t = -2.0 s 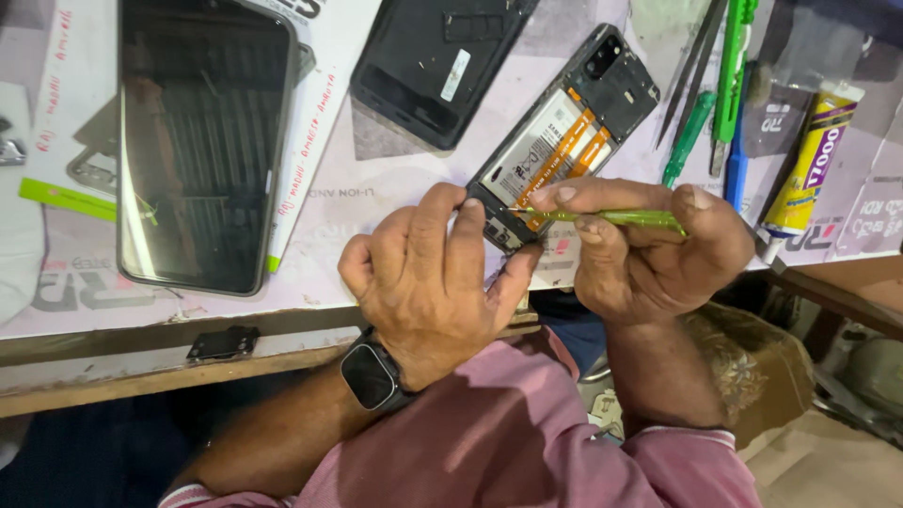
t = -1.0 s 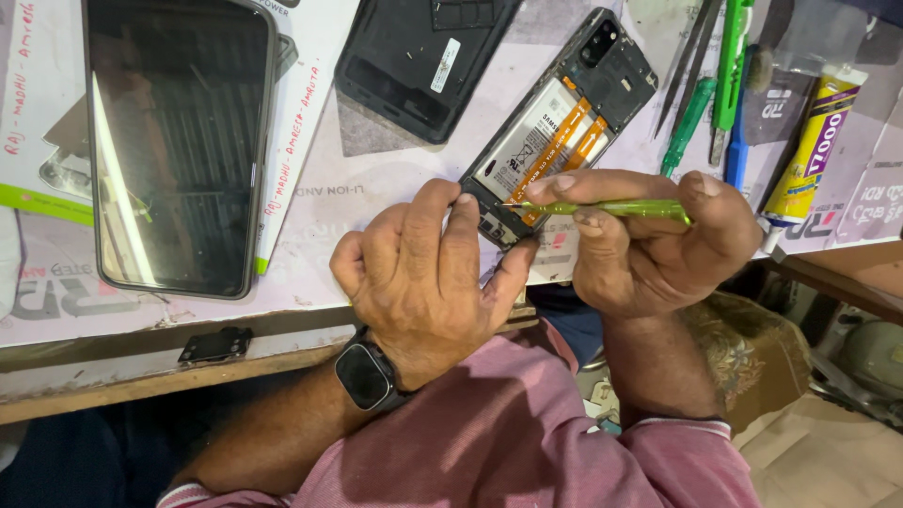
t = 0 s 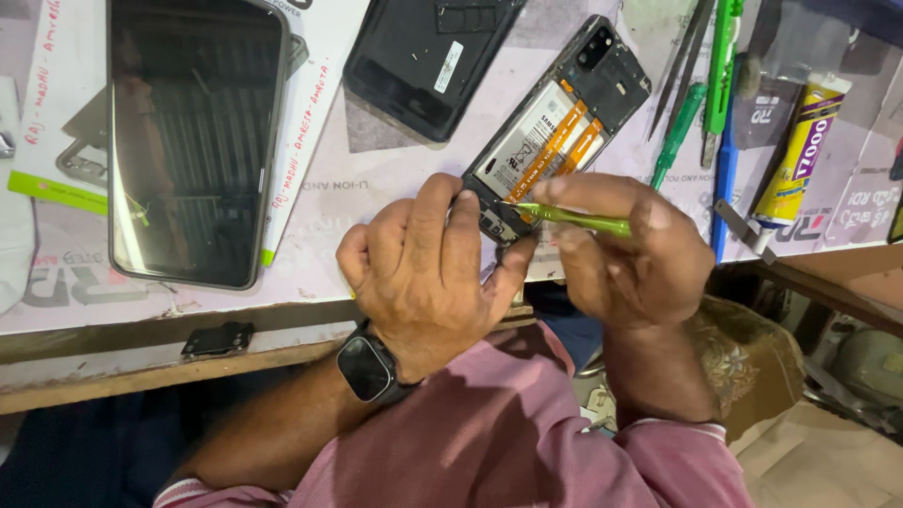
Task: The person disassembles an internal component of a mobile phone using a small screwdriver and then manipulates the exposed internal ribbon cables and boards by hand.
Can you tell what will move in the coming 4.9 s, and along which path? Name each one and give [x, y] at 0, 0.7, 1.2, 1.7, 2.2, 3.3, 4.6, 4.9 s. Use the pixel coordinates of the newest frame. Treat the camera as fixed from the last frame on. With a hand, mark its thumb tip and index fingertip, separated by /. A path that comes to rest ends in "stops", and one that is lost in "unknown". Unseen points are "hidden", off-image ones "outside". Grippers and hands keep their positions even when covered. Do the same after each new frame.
lime-green metal precision screwdriver: [571, 217] [574, 216] [573, 218] [590, 217] [575, 223] [573, 216] [597, 230] [594, 229]
right hand: [560, 225]/[648, 199] [579, 211]/[638, 187] [577, 217]/[627, 174] [593, 213]/[663, 185] [585, 219]/[631, 182] [565, 224]/[627, 197] [583, 238]/[647, 205] [588, 230]/[652, 204]

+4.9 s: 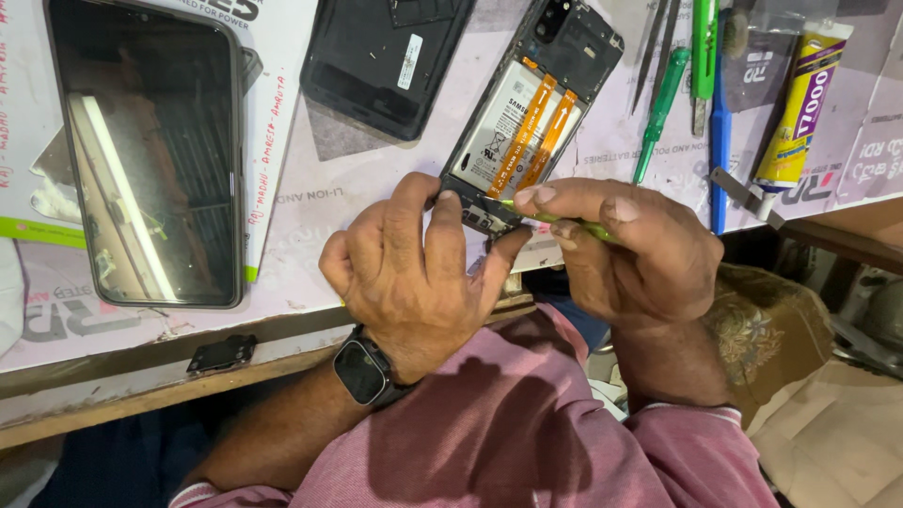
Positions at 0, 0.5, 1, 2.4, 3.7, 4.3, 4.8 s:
lime-green metal precision screwdriver: [562, 220] [550, 219] [506, 211] [529, 211] [569, 71] [407, 5] [466, 42]
left hand: [520, 233]/[445, 200] [512, 237]/[437, 190] [493, 229]/[431, 200] [505, 232]/[444, 199] [502, 239]/[444, 195] [500, 241]/[440, 216] [481, 239]/[429, 196]
right hand: [561, 220]/[612, 191] [563, 217]/[612, 188] [529, 230]/[555, 198] [515, 220]/[552, 182] [555, 78]/outside [396, 11]/outside [460, 47]/outside

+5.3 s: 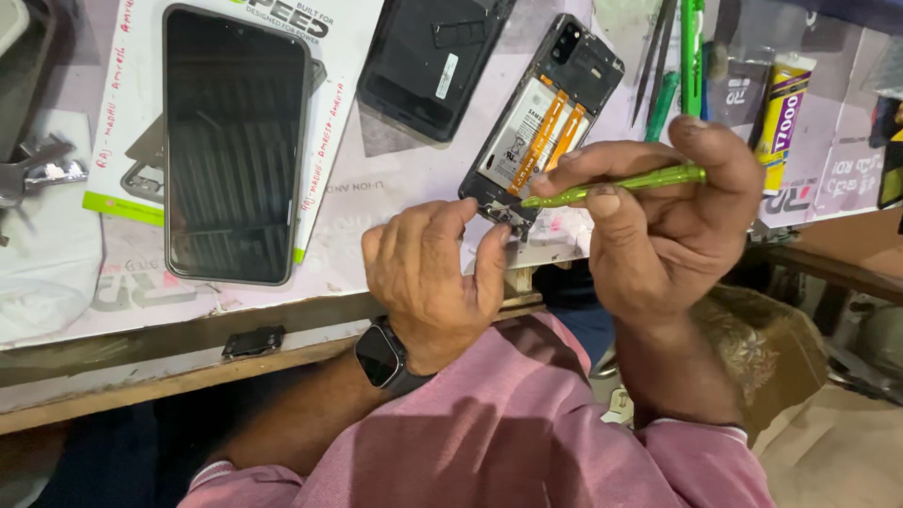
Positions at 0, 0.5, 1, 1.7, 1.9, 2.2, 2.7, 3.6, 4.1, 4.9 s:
lime-green metal precision screwdriver: [607, 188] [596, 194] [594, 195] [588, 210] [586, 212] [597, 213] [632, 236] [602, 226] [601, 220] [573, 219]
left hand: [501, 229]/[469, 200] [489, 226]/[469, 204] [483, 226]/[474, 215] [487, 226]/[481, 220] [487, 224]/[480, 221] [496, 226]/[474, 208] [532, 235]/[483, 188] [528, 236]/[482, 190] [527, 232]/[484, 187] [532, 229]/[486, 185]
right hand: [602, 192]/[677, 135] [597, 197]/[664, 136] [596, 196]/[664, 127] [585, 213]/[657, 154] [581, 213]/[655, 160] [595, 212]/[669, 164] [624, 239]/[701, 219] [593, 232]/[654, 199] [589, 226]/[643, 187] [589, 235]/[594, 215]

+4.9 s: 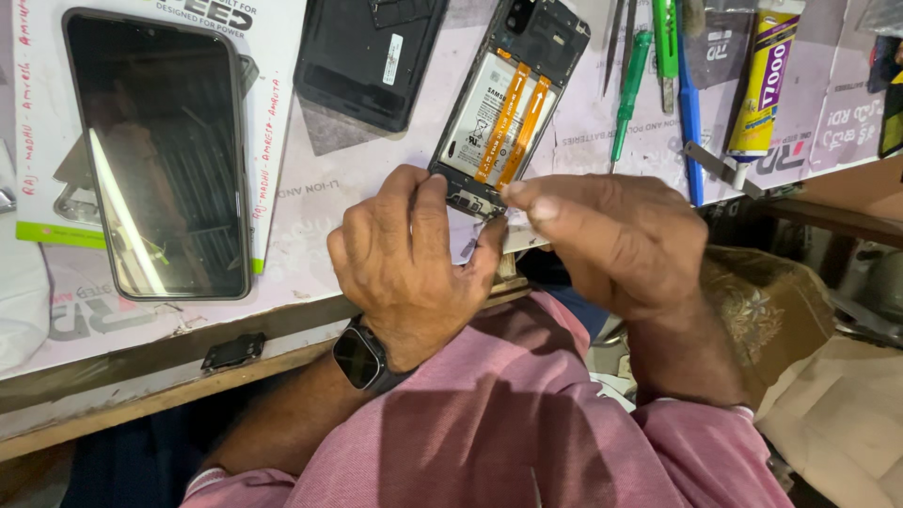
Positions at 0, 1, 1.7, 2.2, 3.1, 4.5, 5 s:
lime-green metal precision screwdriver: [522, 202] [544, 202] [527, 202] [515, 197] [441, 6] [487, 104] [520, 129]
left hand: [493, 213]/[436, 174] [494, 221]/[444, 176] [494, 219]/[441, 176] [493, 223]/[442, 176] [495, 224]/[440, 181] [443, 236]/[425, 209] [395, 197]/[379, 175]
right hand: [544, 216]/[540, 197] [543, 230]/[563, 175] [535, 203]/[542, 175] [537, 206]/[542, 175] outside [477, 97]/[508, 31] [513, 125]/[556, 50]

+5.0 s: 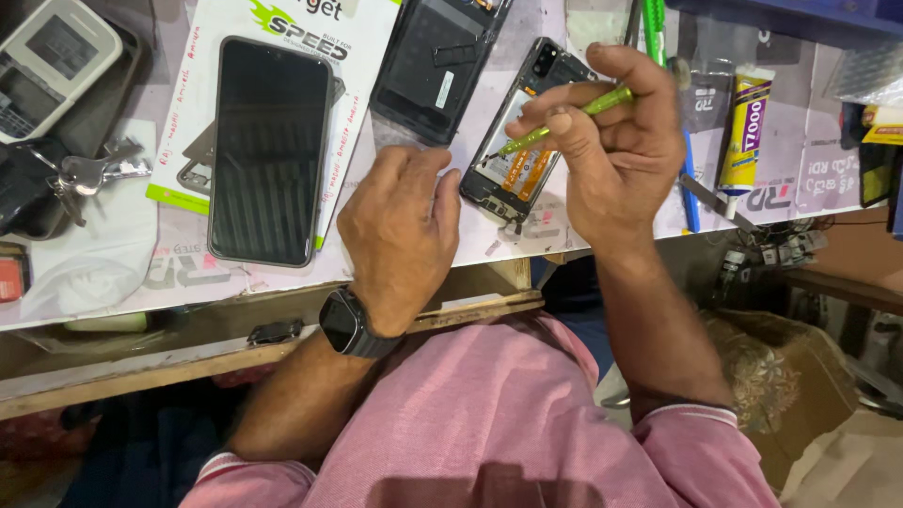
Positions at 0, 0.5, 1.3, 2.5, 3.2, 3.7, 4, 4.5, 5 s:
lime-green metal precision screwdriver: [564, 121] [548, 137] [560, 147] [566, 158] [564, 159] [547, 174] [530, 177] [526, 175] [513, 175]
left hand: [454, 177]/[446, 154] [470, 182]/[457, 163] [470, 183]/[460, 183] [472, 185]/[461, 188] [472, 186]/[457, 184] [495, 252]/[490, 197] stops
right hand: [559, 117]/[595, 63] [554, 125]/[588, 73] [560, 141]/[599, 92] [565, 148]/[610, 103] [564, 150]/[608, 106] [543, 169]/[575, 137] [524, 178]/[549, 142] [521, 175]/[546, 143] [506, 185]/[526, 135]

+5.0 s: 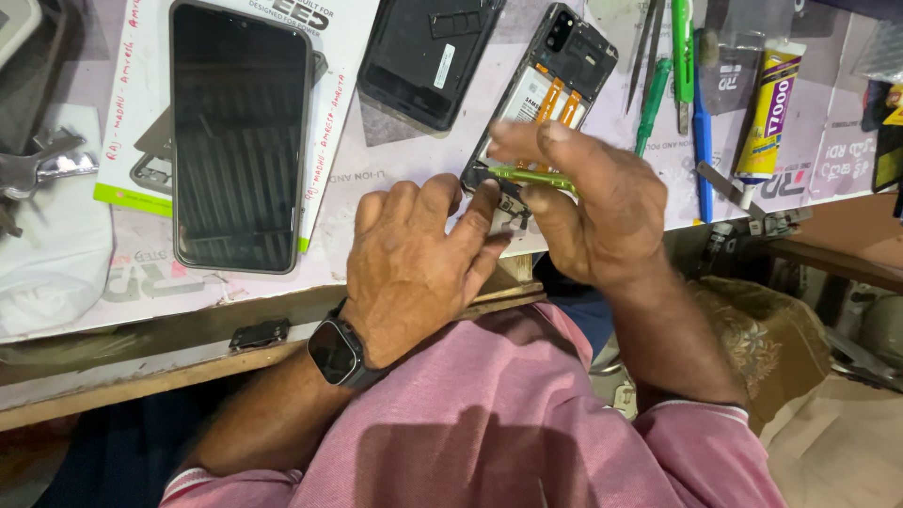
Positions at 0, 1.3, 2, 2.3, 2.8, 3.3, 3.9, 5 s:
lime-green metal precision screwdriver: [525, 175] [527, 175] [510, 179] [504, 179] [503, 180] [511, 177] stops
right hand: [515, 182]/[545, 132] [525, 170]/[540, 129] [519, 173]/[530, 145] [509, 185]/[517, 157] [500, 192]/[517, 147] [516, 173]/[527, 126] [494, 178]/[532, 119] [515, 168]/[530, 130]

